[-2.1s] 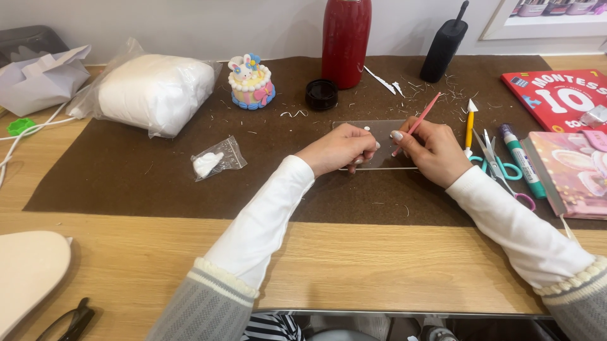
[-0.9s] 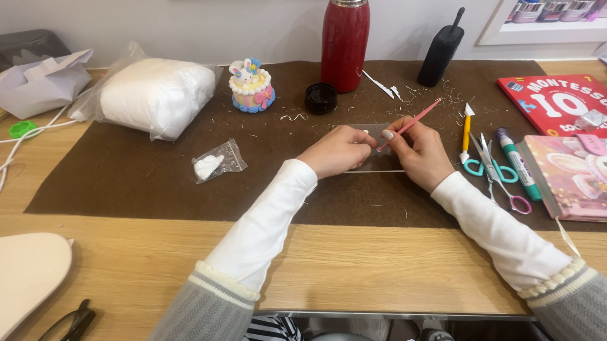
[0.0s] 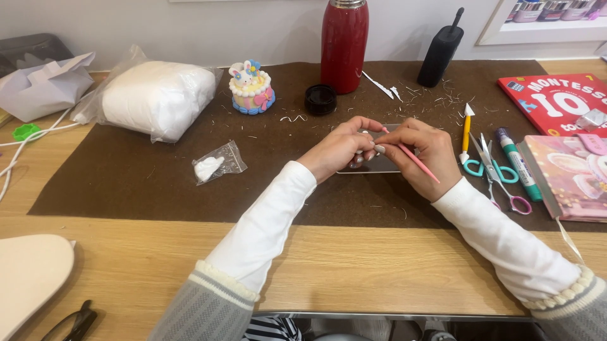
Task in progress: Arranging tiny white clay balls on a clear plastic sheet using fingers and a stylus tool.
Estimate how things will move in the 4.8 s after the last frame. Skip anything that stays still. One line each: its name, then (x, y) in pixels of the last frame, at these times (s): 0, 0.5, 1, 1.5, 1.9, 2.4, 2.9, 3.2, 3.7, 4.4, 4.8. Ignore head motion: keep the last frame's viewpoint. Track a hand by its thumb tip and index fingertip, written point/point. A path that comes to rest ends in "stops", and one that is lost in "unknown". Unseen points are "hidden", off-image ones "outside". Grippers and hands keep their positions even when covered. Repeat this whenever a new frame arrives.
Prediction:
pink stylus tool: (412, 155) (403, 164) (413, 155) (421, 161) (446, 144) (435, 160) (429, 159) (432, 169) (436, 180) (454, 165) (441, 178)
small lump of white clay: (365, 137) (366, 149) (380, 144) (345, 143) (347, 157) (349, 167) stops
tiny white clay ball: hidden hidden hidden hidden (398, 140) (400, 145) (397, 141) (399, 144) (402, 149) (406, 157) (403, 159)
left hand: (371, 144)/(381, 129) (365, 95)/(382, 124) (381, 145)/(385, 134) (349, 135)/(361, 134) (358, 149)/(366, 160) (359, 160)/(367, 169) stops
right hand: (379, 145)/(376, 143) (379, 145)/(375, 146) (391, 142)/(391, 143) (410, 149)/(408, 149) (429, 135)/(418, 128) (420, 152)/(408, 150) (410, 158)/(403, 148) (413, 165)/(408, 162) (432, 177)/(405, 169) (444, 171)/(422, 158) (437, 180)/(413, 168)

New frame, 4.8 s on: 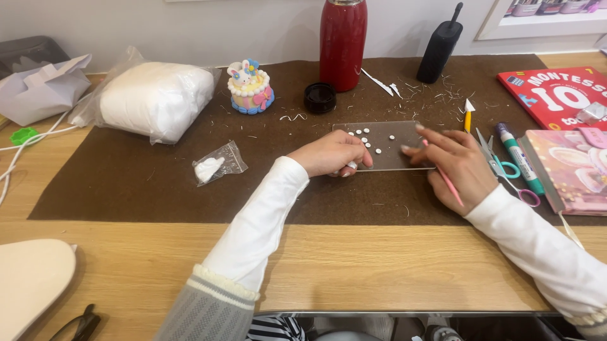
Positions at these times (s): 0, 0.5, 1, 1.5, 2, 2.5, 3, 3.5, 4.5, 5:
pink stylus tool: (443, 173) (437, 171) (444, 168) (437, 176) (427, 163) (429, 165) (433, 174) (468, 135) (427, 115) (423, 117)
tiny white clay ball: (405, 155) (401, 157) (396, 159) (396, 159) (397, 164) (396, 159) (395, 153) (394, 147) (402, 147) (402, 147)
right hand: (439, 176)/(415, 164) (425, 167)/(407, 158) (428, 162)/(417, 160) (417, 168)/(405, 165) (401, 170)/(403, 150) (418, 158)/(414, 152) (419, 173)/(410, 166) (443, 121)/(425, 106) (407, 122)/(406, 137) (402, 126)/(403, 139)

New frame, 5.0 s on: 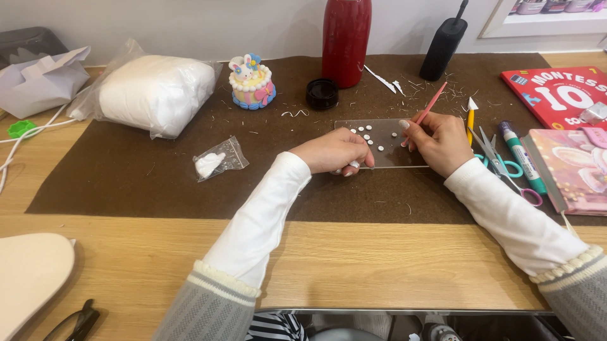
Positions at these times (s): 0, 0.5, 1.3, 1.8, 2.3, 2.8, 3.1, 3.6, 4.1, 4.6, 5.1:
pink stylus tool: (425, 114) (412, 105) (413, 109) (401, 112) (400, 132) (420, 113) (435, 120) (428, 160) (432, 152) (434, 157) (436, 161)
small lump of white clay: (354, 164) (358, 151) (358, 158) (368, 125) (377, 131) (382, 129) (377, 136) (384, 154) stops
tiny white clay ball: (403, 144) (381, 135) (379, 139) hidden hidden hidden hidden hidden hidden hidden hidden
left hand: (362, 160)/(369, 169) (363, 141)/(378, 133) (366, 150)/(376, 141) (370, 103)/(377, 122) (384, 110)/(381, 124) (386, 113)/(383, 122) (380, 130)/(380, 132) (388, 151)/(381, 160) stops
right hand: (404, 123)/(404, 136) (387, 116)/(387, 121) (388, 116)/(387, 123) (381, 130)/(381, 124) (383, 134)/(382, 130) (393, 129)/(390, 125) (419, 139)/(416, 132) (425, 159)/(416, 144) (433, 154)/(421, 142) (429, 156)/(419, 143) (434, 160)/(415, 150)

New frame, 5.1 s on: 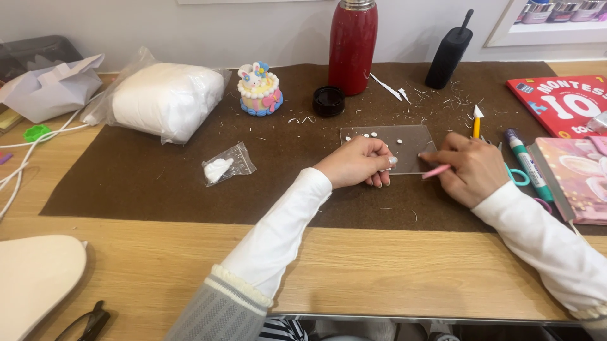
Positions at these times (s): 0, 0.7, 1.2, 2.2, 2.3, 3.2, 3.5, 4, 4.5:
pink stylus tool: (443, 169) (440, 172) (436, 171) (434, 126) (433, 125) stops
tiny white clay ball: hidden hidden (412, 159) (406, 159) (406, 157) (408, 161) (407, 162) (399, 149) (397, 151)
left hand: (396, 161)/(388, 168) (396, 160)/(389, 168) (396, 160)/(388, 168) (393, 163)/(393, 172) (393, 163)/(393, 171) (393, 163)/(395, 170) (393, 163)/(395, 170) (391, 161)/(397, 155) (389, 162)/(395, 153)
right hand: (440, 168)/(422, 158) (436, 172)/(414, 162) (431, 168)/(413, 158) (421, 117)/(414, 141) (420, 117)/(413, 143) (417, 118)/(412, 144) (412, 123)/(411, 146) (412, 117)/(404, 140) (416, 114)/(407, 137)

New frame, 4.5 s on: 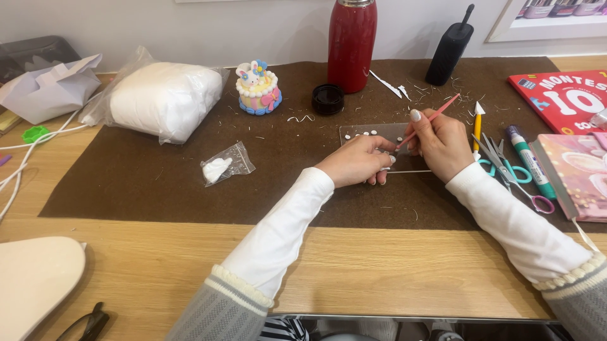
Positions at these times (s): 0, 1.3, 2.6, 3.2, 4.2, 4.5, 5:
pink stylus tool: (428, 121) (403, 120) (423, 147) (429, 158) (436, 151) (437, 146) (427, 146)
small lump of white clay: (388, 166) (372, 130) (374, 152) stops
left hand: (388, 161)/(394, 151) (371, 131)/(373, 118) (372, 153)/(378, 149) stops
right hand: (415, 111)/(406, 134) (381, 133)/(378, 125) (421, 151)/(412, 139) (425, 157)/(421, 144) (434, 155)/(425, 143) (431, 152)/(425, 139) (420, 152)/(414, 142)

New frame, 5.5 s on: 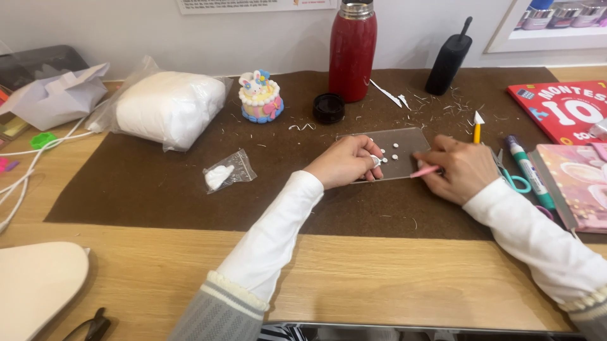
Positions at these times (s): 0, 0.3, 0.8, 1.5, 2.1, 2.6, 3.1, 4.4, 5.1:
pink stylus tool: (432, 169) (425, 170) (420, 168) (427, 165) (465, 112) (464, 126) (448, 134) (437, 129) (466, 110)
small lump of white clay: (375, 162) (375, 162) (377, 161) (378, 160) (380, 161) (380, 161) (381, 162) (383, 165) (378, 142)
left hand: (374, 163)/(379, 160) (375, 163)/(380, 161) (376, 164)/(381, 163) (378, 163)/(382, 163) (375, 162)/(382, 164) (379, 162)/(381, 165) (379, 161)/(382, 165) (381, 163)/(393, 162) (375, 138)/(387, 139)
right hand: (421, 166)/(417, 160) (417, 168)/(408, 158) (418, 169)/(404, 159) (424, 166)/(406, 157) (457, 94)/(422, 115) (443, 126)/(448, 151) (432, 129)/(428, 155) (418, 125)/(411, 146) (447, 110)/(436, 130)

